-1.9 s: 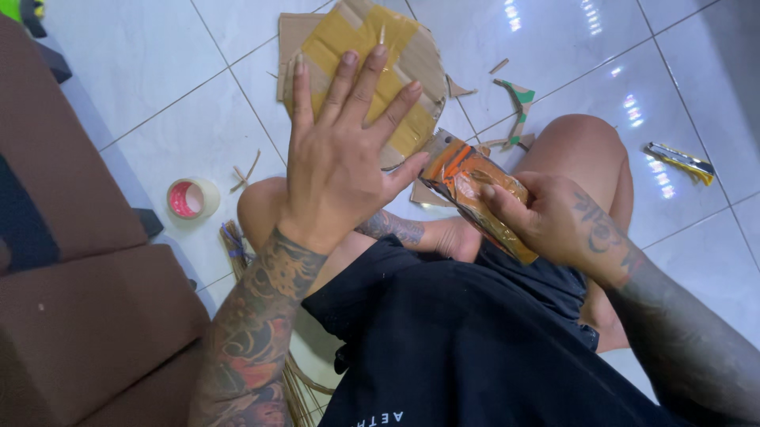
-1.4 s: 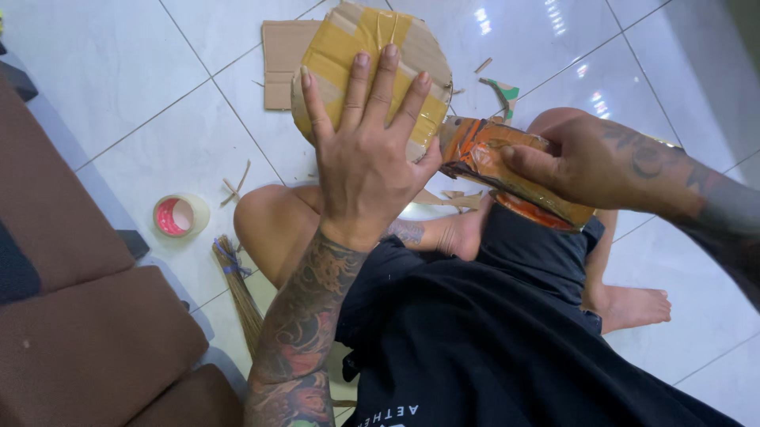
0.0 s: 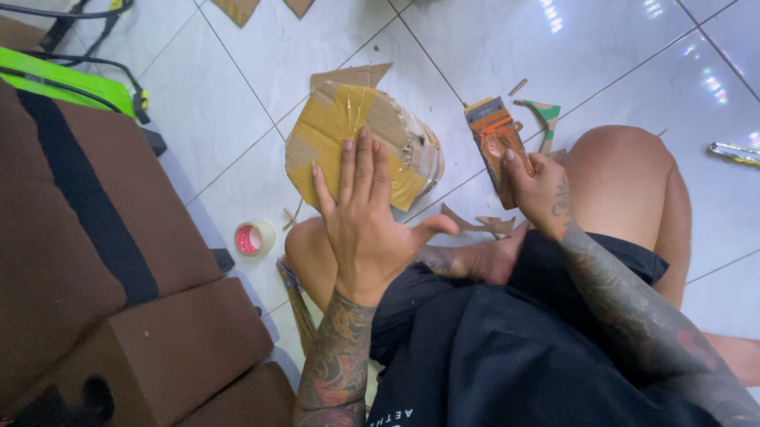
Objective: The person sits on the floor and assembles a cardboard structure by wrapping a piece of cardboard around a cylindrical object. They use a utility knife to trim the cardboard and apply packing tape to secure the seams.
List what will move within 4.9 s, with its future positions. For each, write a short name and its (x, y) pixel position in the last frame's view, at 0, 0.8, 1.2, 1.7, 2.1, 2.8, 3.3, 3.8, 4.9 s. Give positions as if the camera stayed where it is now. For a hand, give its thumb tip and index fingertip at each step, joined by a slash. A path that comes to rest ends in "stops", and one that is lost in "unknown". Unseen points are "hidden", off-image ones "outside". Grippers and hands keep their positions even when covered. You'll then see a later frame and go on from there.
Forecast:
taped cardboard cylinder: (362, 148) (369, 142) (348, 148) (310, 201) stops
orange tape dispenser with brown tape: (500, 148) (496, 157) (528, 177) (527, 275) (487, 328) (469, 243) (429, 211) (411, 212) (506, 252)
left hand: (441, 213)/(374, 143) (408, 172)/(366, 143) (365, 213)/(344, 165) (384, 333)/(349, 231) (416, 341)/(433, 311) (315, 136)/(298, 121) (312, 101)/(297, 108) unknown
right hand: (510, 156)/(512, 173) (507, 157)/(503, 171) (556, 195)/(541, 184) (557, 303)/(544, 269) (530, 350)/(525, 303) (480, 247)/(501, 257) (437, 221)/(480, 233) (438, 220)/(469, 236) (539, 264)/(541, 265)

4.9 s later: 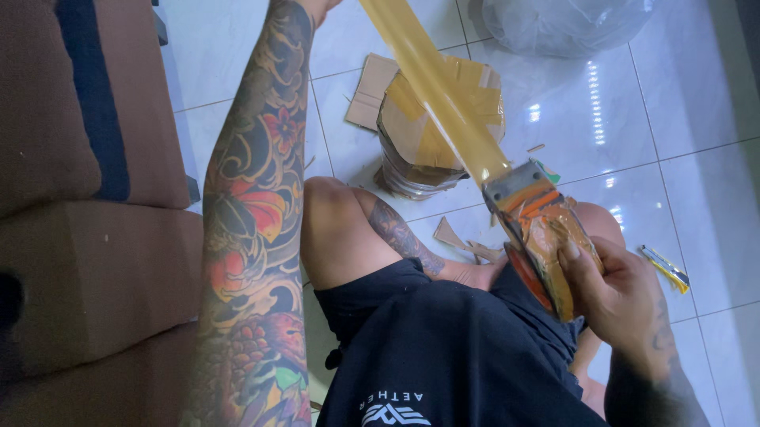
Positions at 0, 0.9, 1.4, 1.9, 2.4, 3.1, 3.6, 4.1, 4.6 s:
taped cardboard cylinder: (435, 125) (435, 125) (441, 138) (452, 142) (460, 126) (460, 126) (444, 104) (437, 115) (453, 116)
orange tape dispenser with brown tape: (540, 237) (544, 253) (522, 244) (520, 247) (508, 238) (522, 236) (508, 229) (509, 249) (538, 233)
left hand: (355, 6)/(332, 20) (362, 21)/(340, 38) (417, 97)/(402, 99) (408, 107)/(381, 108) (420, 182)/(414, 137) (450, 175)/(448, 117) (489, 169)/(523, 85) (492, 171)/(516, 86) (496, 177)/(518, 101)
right hand: (572, 249)/(561, 258) (569, 262)/(563, 272) (540, 250)/(539, 253) (534, 252)/(529, 257) (522, 250)/(523, 259) (534, 244)/(539, 258) (521, 236)/(517, 244) (524, 247)/(525, 258) (531, 188)/(547, 202)

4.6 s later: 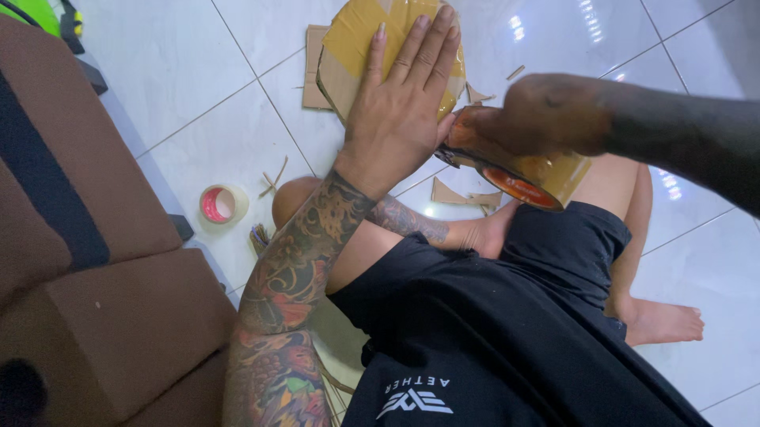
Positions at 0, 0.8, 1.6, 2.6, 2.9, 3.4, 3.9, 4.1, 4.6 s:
taped cardboard cylinder: (392, 65) (386, 63) (378, 55) (391, 82) (381, 92) (383, 99) (393, 99) (397, 112) (397, 112)
orange tape dispenser with brown tape: (513, 160) (527, 168) (489, 40) (566, 156) (567, 158) (556, 151) (544, 147) (544, 162) (526, 260)
left hand: (451, 117)/(443, 28) (447, 123)/(436, 61) (415, 114)/(370, 40) (417, 70)/outside (402, 52)/(321, 7) (360, 54)/(273, 5) (340, 105)/(326, 73) (346, 143)/(326, 103) (442, 210)/(455, 224)
right hand: (492, 117)/(514, 124) (549, 148)/(534, 174) (418, 105)/(485, 68) (586, 182)/(565, 172) (616, 182)/(572, 172) (615, 172)/(552, 183) (610, 169)/(553, 182) (600, 186)/(553, 159) (567, 299)/(557, 247)

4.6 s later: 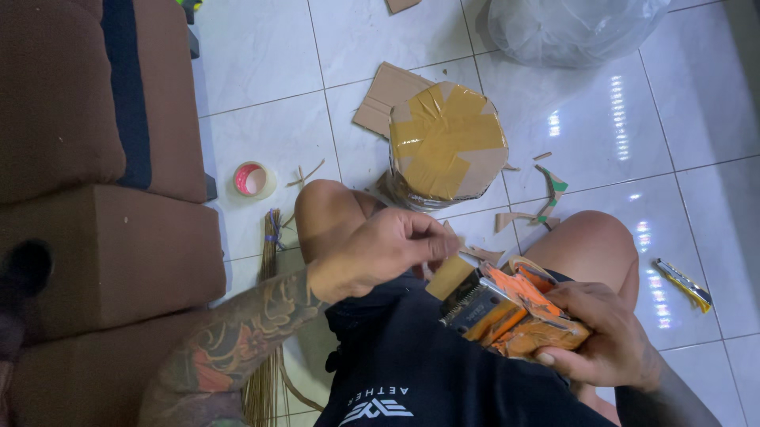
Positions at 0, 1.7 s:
orange tape dispenser with brown tape: (513, 311) (627, 200)
left hand: (453, 236)/(459, 257) (430, 56)/(430, 60)
right hand: (541, 357)/(544, 307) (618, 219)/(638, 215)

